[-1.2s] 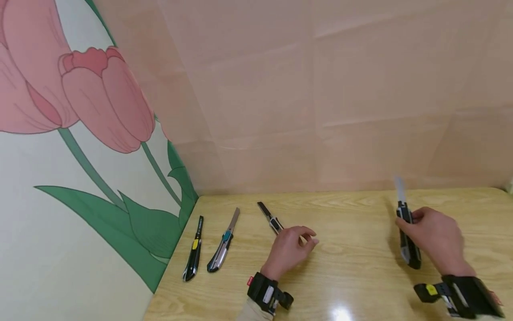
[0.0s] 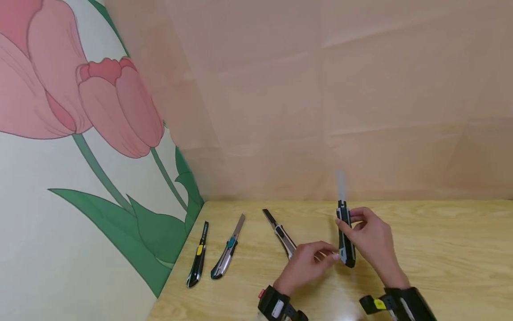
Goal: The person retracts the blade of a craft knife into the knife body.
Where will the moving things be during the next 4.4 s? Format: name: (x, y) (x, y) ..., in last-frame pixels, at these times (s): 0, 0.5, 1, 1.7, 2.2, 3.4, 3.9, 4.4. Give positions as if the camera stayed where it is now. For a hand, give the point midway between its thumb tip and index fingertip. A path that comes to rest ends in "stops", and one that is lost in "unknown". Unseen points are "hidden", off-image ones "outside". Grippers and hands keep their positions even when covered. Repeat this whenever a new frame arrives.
large black and gray craft knife: (345, 233) (339, 233) (339, 236) (340, 237) (339, 238) (338, 238) (338, 239) (334, 237)

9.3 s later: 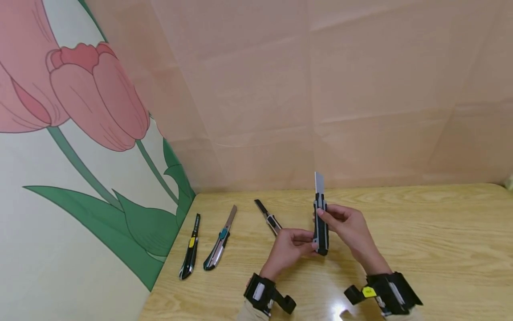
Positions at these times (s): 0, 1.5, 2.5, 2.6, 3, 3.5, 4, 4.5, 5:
left hand: (330, 242) (329, 241) (329, 241) (329, 241) (331, 242) (329, 239) (330, 239) (329, 238) (324, 233)

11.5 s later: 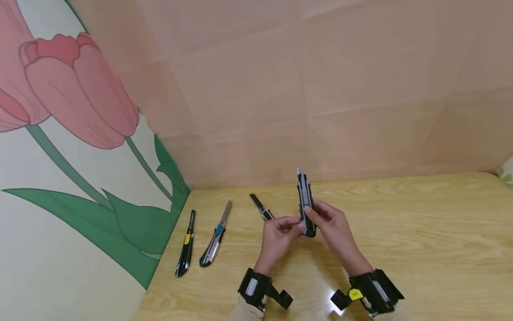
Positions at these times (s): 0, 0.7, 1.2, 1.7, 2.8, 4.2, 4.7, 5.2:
large black and gray craft knife: (306, 206) (309, 207) (306, 202) (308, 205) (307, 206) (318, 215) stops
left hand: (316, 224) (318, 224) (314, 219) (317, 221) (316, 223) (325, 231) (332, 238) (333, 238)
right hand: (319, 204) (320, 203) (318, 201) (320, 203) (318, 205) (333, 204) (336, 205) (336, 207)

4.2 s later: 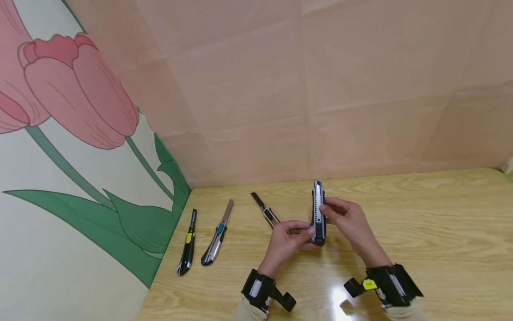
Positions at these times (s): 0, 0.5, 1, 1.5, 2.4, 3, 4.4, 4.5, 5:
large black and gray craft knife: (319, 213) (322, 214) (321, 214) (325, 220) (346, 224) stops
left hand: (326, 229) (334, 237) (335, 236) (336, 241) (316, 230) (302, 226) (289, 223) (289, 224) (289, 231)
right hand: (334, 202) (338, 203) (337, 205) (340, 209) (361, 213) (361, 213) (364, 209) (364, 209) (346, 207)

